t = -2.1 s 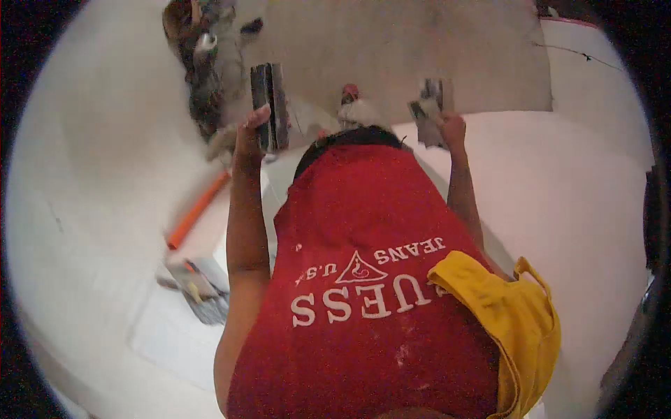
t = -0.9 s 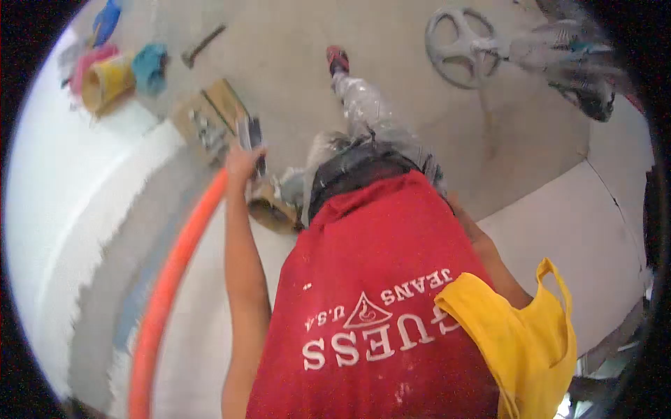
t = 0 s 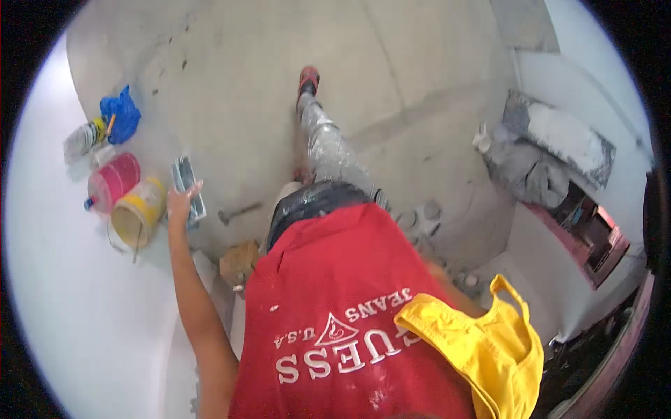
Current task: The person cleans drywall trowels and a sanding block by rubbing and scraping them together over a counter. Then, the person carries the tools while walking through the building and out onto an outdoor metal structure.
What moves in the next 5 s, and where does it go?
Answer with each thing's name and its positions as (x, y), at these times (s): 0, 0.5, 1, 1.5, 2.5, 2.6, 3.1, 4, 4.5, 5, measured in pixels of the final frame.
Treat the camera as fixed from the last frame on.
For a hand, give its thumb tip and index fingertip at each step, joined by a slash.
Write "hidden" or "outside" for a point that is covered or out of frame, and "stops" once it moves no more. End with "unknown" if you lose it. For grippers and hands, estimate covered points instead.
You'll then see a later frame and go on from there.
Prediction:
rectangular sanding block: (189, 191) (149, 49) hidden hidden hidden hidden hidden hidden hidden hidden
left hand: (192, 179)/(182, 181) (266, 151)/(256, 157) unknown
right hand: (387, 210)/(391, 208) (413, 11)/(423, 12) outside/(370, 4) unknown

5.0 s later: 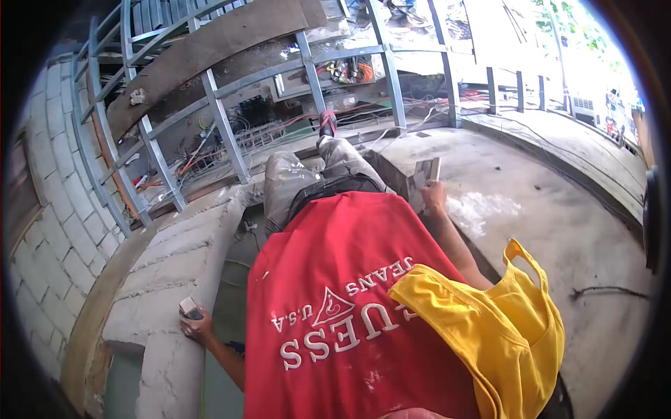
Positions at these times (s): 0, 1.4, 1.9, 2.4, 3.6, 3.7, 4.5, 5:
rectangular sanding block: (191, 310) (241, 276) (251, 265) (255, 281) (265, 285) (262, 286) (180, 179) (112, 71)
bunch of metal drywall trowels: (424, 180) hidden outside hidden hidden outside hidden outside
left hand: (197, 304)/(179, 309) (251, 271)/(243, 282) (263, 261)/(250, 272) (264, 275)/(251, 286) (272, 279)/(262, 291) (269, 279)/(259, 291) (181, 165)/(184, 182) (113, 61)/(112, 74)
right hand: (423, 189)/(425, 186) outside outside unknown

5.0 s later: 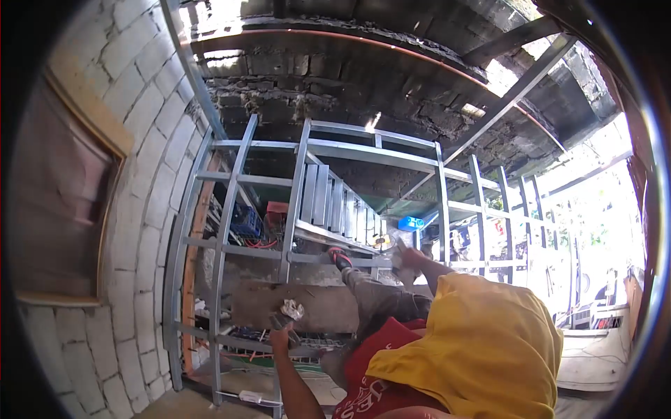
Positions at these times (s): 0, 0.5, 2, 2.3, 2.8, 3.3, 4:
rectangular sanding block: (283, 327) (301, 350) hidden hidden (289, 27) (295, 106) (365, 100)
bunch of metal drywall trowels: (402, 262) (422, 285) (461, 23) (435, 13) (335, 93) (386, 202) (375, 208)
left hand: (290, 323)/(279, 325) (309, 349)/(303, 351) (277, 286)/(273, 289) (258, 259)/(255, 266) (298, 22)/(294, 20) (295, 111)/(290, 109) (368, 104)/(366, 100)
right hand: (395, 266)/(400, 262) (420, 295)/(427, 291) (459, 11)/(469, 17) (426, 1)/(433, 6) (336, 94)/(342, 97) (389, 200)/(390, 204) (376, 206)/(376, 212)

